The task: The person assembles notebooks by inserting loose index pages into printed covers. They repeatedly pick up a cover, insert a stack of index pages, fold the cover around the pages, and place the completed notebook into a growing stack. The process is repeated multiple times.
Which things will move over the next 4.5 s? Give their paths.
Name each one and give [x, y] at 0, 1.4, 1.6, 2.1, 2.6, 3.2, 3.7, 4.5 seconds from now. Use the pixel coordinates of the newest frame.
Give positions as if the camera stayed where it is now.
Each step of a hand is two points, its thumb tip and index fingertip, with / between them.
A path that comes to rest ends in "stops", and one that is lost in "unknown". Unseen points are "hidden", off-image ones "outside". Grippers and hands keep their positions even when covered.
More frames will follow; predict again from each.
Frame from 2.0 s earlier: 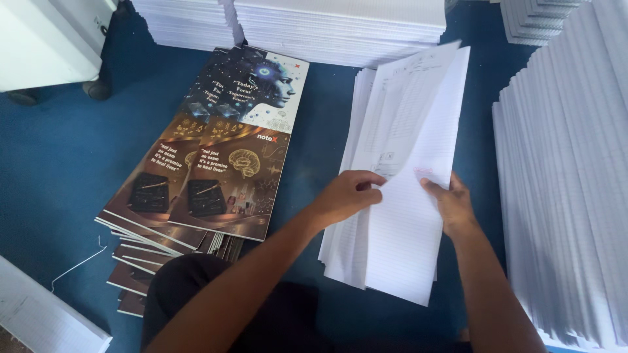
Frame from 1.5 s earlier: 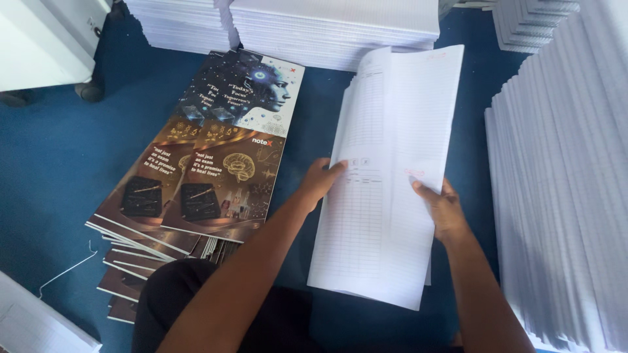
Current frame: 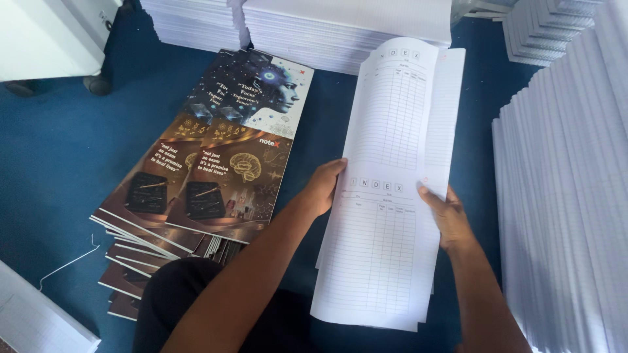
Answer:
left hand: [344, 159]/[354, 164] [345, 144]/[358, 151] [346, 144]/[356, 151] [345, 143]/[357, 150] [345, 144]/[356, 150] [345, 144]/[356, 151] [350, 145]/[358, 155] [362, 168]/[360, 167]

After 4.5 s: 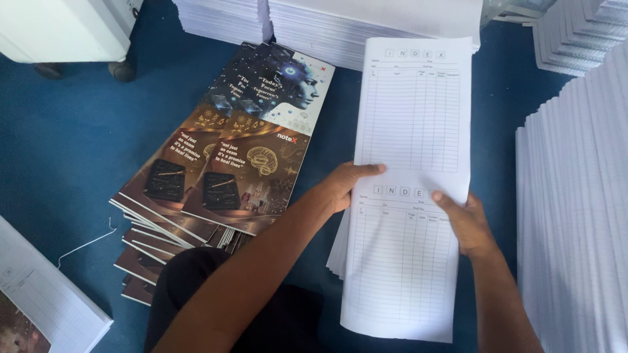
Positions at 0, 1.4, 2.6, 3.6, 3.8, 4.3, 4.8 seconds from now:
ruled pages with index sheet: [410, 184] [424, 173] [419, 208] [412, 212] [411, 211] [415, 210] [419, 211]
printed noteX notebook cover: [263, 134] [263, 134] [263, 134] [276, 128] [303, 123] [350, 147] [367, 163]
left hand: [383, 168]/[379, 166] [396, 168]/[396, 154] [356, 186]/[352, 192] [310, 153]/[301, 155] [328, 150]/[321, 150] [352, 172]/[345, 175] [378, 176]/[350, 188]
right hand: [430, 193]/[439, 187] [438, 198]/[448, 188] [438, 208]/[449, 205] [433, 208]/[440, 208] [432, 209]/[442, 209] [436, 209]/[445, 207] [439, 208]/[447, 205]

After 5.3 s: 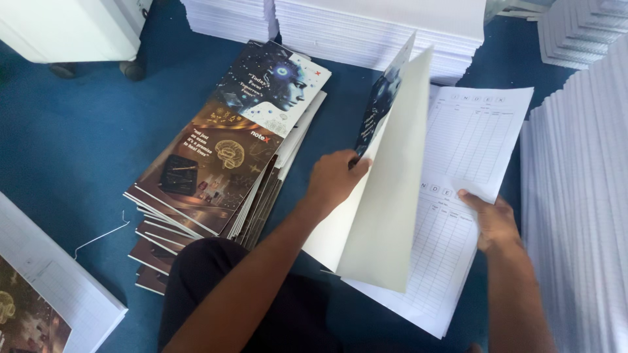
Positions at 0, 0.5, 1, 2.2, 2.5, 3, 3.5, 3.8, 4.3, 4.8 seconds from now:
ruled pages with index sheet: [456, 201] [474, 189] [503, 174] [437, 197] [441, 188] [466, 181] [466, 182] hidden hidden hidden
printed noteX notebook cover: [378, 167] [368, 177] [362, 178] [384, 186] [383, 180] [405, 179] [409, 177] [411, 175] stops
left hand: [371, 161]/[353, 172] [339, 150]/[329, 158] [334, 149]/[326, 156] [361, 180]/[349, 176] [342, 166]/[337, 162] [355, 165]/[360, 154] [356, 164]/[361, 153] [357, 164]/[363, 154] stops
right hand: [462, 194]/[473, 195] [480, 186]/[494, 183] [527, 180]/[547, 175] [426, 195]/[431, 190] [428, 194]/[431, 188] [442, 192]/[443, 185] [444, 192]/[445, 184] [443, 191]/[444, 187] [444, 191]/[445, 187] [447, 192]/[448, 190]

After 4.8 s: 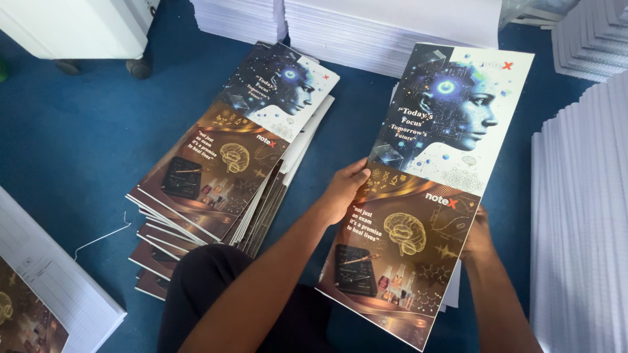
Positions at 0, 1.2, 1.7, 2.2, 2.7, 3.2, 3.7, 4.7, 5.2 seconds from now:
printed noteX notebook cover: [424, 181] [426, 184] [428, 185] [418, 172] [276, 144] [75, 162] outside [18, 258] [13, 254]
left hand: [369, 171]/[374, 160] [386, 187]/[382, 163] [389, 189]/[381, 163] [372, 182]/[362, 144] [237, 162]/[215, 120] [31, 194]/outside outside outside outside
right hand: [455, 202]/[456, 199] [461, 207]/[465, 198] [460, 192]/[473, 174] [454, 173]/[457, 152] [323, 124]/[323, 97] [150, 153]/[149, 125] [49, 256]/[46, 210] [109, 273]/[96, 251] [110, 263]/[100, 240]

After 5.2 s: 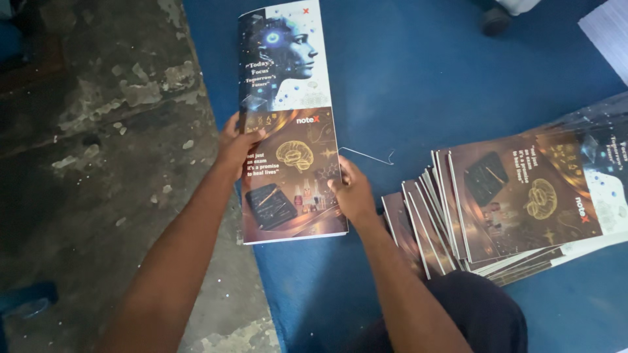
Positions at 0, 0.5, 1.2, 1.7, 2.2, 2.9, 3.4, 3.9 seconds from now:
ruled pages with index sheet: hidden hidden hidden hidden hidden [321, 141] [307, 141] [307, 141]
printed noteX notebook cover: [289, 120] [289, 120] [290, 119] [289, 118] [291, 119] [278, 115] [284, 141] [284, 141]
left hand: [263, 133]/[249, 112] [264, 132]/[252, 122] [265, 134]/[254, 125] [266, 133]/[241, 117] [272, 134]/[260, 107] [321, 109]/[318, 81] [503, 174]/[513, 156] outside
right hand: [331, 182]/[336, 157] [329, 182]/[337, 156] [333, 183]/[341, 157] [331, 183]/[343, 155] [333, 184]/[337, 159] [405, 137]/[412, 118] [556, 210]/[566, 188] outside

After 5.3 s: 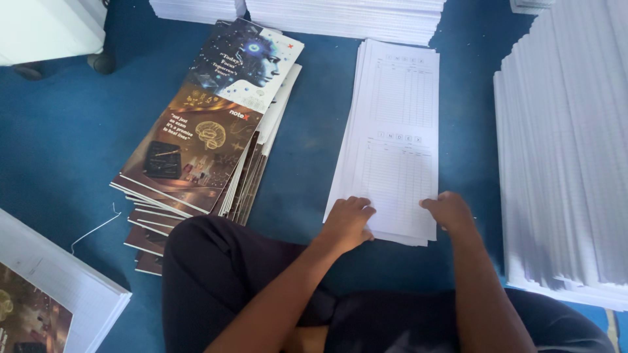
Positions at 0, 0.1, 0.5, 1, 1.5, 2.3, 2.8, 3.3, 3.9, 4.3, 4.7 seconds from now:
folded white index sheet: [397, 140] [398, 139] [399, 139] [400, 139] [403, 136] [388, 141] [372, 140] [367, 146] stops
left hand: [370, 237]/[374, 212] [370, 237]/[373, 211] [371, 237]/[373, 210] [372, 237]/[374, 208] [387, 220]/[373, 196] [387, 157]/[387, 156] [318, 149]/[320, 146] [297, 170]/[294, 162] [296, 177]/[284, 162] [310, 157]/[309, 158] [388, 136]/[388, 136]
right hand: [421, 202]/[434, 207] [424, 200]/[435, 204] [423, 204]/[438, 203] [428, 206]/[437, 212] [437, 196]/[443, 197] [396, 172]/[394, 175] [377, 213]/[393, 183] [385, 217]/[398, 191] [388, 214]/[402, 193] [416, 177]/[425, 178] [584, 134]/[598, 130]

